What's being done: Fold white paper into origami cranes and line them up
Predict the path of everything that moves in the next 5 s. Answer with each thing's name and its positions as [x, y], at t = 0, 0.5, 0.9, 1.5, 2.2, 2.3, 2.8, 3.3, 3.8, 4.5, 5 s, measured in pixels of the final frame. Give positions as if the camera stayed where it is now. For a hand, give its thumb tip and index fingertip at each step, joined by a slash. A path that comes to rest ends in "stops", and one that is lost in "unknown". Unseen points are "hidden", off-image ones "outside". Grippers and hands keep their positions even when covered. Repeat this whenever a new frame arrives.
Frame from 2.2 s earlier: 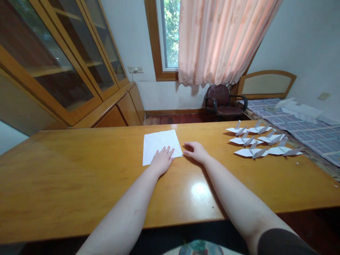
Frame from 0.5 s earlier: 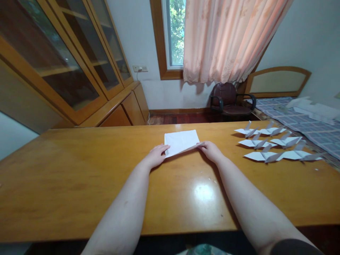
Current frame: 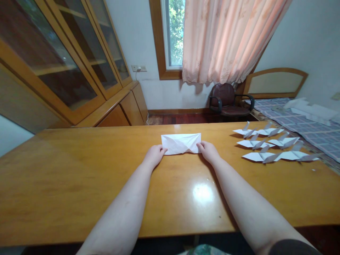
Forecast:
white paper sheet: [182, 144] [179, 145] [179, 146] [182, 149] [179, 149] [175, 149] [184, 150] stops
left hand: [166, 149]/[165, 152] [164, 150]/[162, 149] [178, 163]/[181, 151] [184, 167]/[184, 154] [204, 147]/[202, 141] [197, 147]/[195, 141] [177, 151]/[173, 142] [175, 151]/[171, 143] [168, 152]/[163, 145] [171, 152]/[165, 143] [170, 148]/[168, 146]
right hand: [198, 144]/[197, 148] [195, 149]/[198, 150] [196, 150]/[199, 143] [185, 154]/[186, 145] [193, 153]/[193, 142] [191, 153]/[195, 141] [190, 153]/[197, 141] [182, 155]/[188, 141] [194, 154]/[197, 142] [194, 149]/[197, 140] [197, 146]/[200, 136]

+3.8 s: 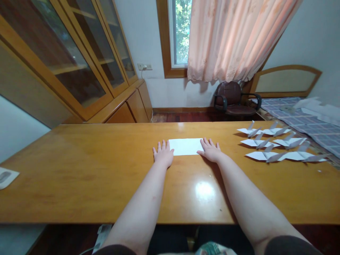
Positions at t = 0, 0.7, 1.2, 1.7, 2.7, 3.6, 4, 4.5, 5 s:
white paper sheet: [186, 147] [186, 145] [187, 144] [182, 137] [184, 141] [186, 141] [187, 138] [186, 142] [185, 142]
left hand: [173, 149]/[168, 141] [176, 149]/[170, 140] [174, 145]/[172, 142] [177, 147]/[179, 147] [178, 154]/[176, 143] [172, 143]/[170, 143] [174, 146]/[172, 139] [172, 147]/[173, 144] [170, 147]/[167, 141]
right hand: [198, 151]/[201, 139] [198, 146]/[201, 138] [201, 144]/[204, 134] [201, 142]/[208, 128] [201, 147]/[197, 144] [203, 140]/[204, 145] [204, 137]/[206, 144] [200, 146]/[198, 145] [201, 146]/[205, 149]

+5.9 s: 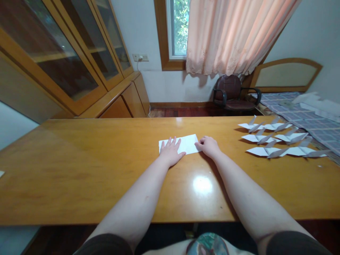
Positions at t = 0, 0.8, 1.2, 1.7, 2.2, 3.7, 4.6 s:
left hand: [186, 153]/[181, 140] [186, 152]/[180, 140] [188, 155]/[184, 141] [184, 152]/[180, 140] [173, 143]/[161, 136] [183, 150]/[167, 139] [178, 155]/[175, 141]
right hand: [196, 143]/[199, 147] [196, 144]/[195, 138] [191, 147]/[190, 138] [190, 149]/[191, 138] [190, 150]/[191, 138] [188, 151]/[189, 138] [191, 155]/[197, 137]

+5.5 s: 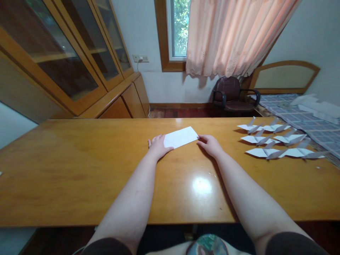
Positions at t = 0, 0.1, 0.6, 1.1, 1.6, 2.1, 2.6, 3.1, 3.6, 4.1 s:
white paper sheet: [180, 138] [180, 138] [179, 137] [179, 139] [179, 139] [179, 143] [174, 131] [182, 135] stops
left hand: [174, 148]/[166, 135] [173, 147]/[166, 135] [171, 146]/[167, 135] [170, 144]/[163, 132] [172, 146]/[162, 132] [166, 141]/[166, 136] [167, 137]/[168, 136] [186, 156]/[191, 146] [172, 145]/[175, 143] [168, 143]/[162, 130]
right hand: [198, 142]/[197, 137] [198, 142]/[197, 137] [198, 142]/[197, 137] [198, 144]/[197, 137] [196, 143]/[196, 136] [195, 143]/[195, 135] [199, 139]/[202, 129] [193, 150]/[188, 147] [198, 145]/[195, 141] [200, 141]/[202, 139]

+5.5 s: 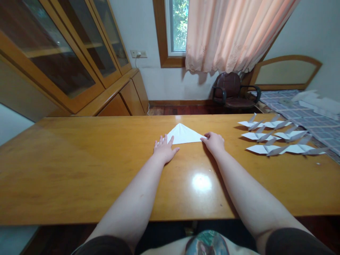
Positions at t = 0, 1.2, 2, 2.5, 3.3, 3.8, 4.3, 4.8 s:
left hand: [179, 147]/[172, 136] [186, 155]/[182, 141] [189, 154]/[186, 141] [189, 154]/[185, 141] [188, 154]/[185, 142] [185, 154]/[182, 143] [181, 151]/[181, 144] [170, 150]/[166, 147]
right hand: [202, 138]/[205, 136] [202, 138]/[207, 136] [217, 134]/[214, 132] [187, 151]/[188, 140] [201, 136]/[205, 127] unknown

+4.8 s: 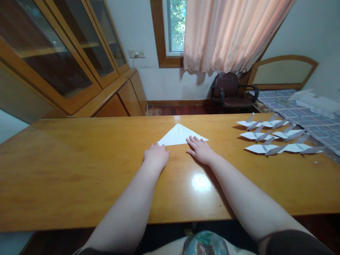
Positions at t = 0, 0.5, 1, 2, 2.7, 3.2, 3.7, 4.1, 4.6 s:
left hand: [169, 151]/[164, 148] [169, 146]/[160, 136] [186, 155]/[183, 143] [184, 156]/[183, 146] [179, 150]/[180, 152] [166, 143]/[167, 144] [155, 138]/[155, 138] [158, 136]/[158, 137] [159, 135]/[159, 135]

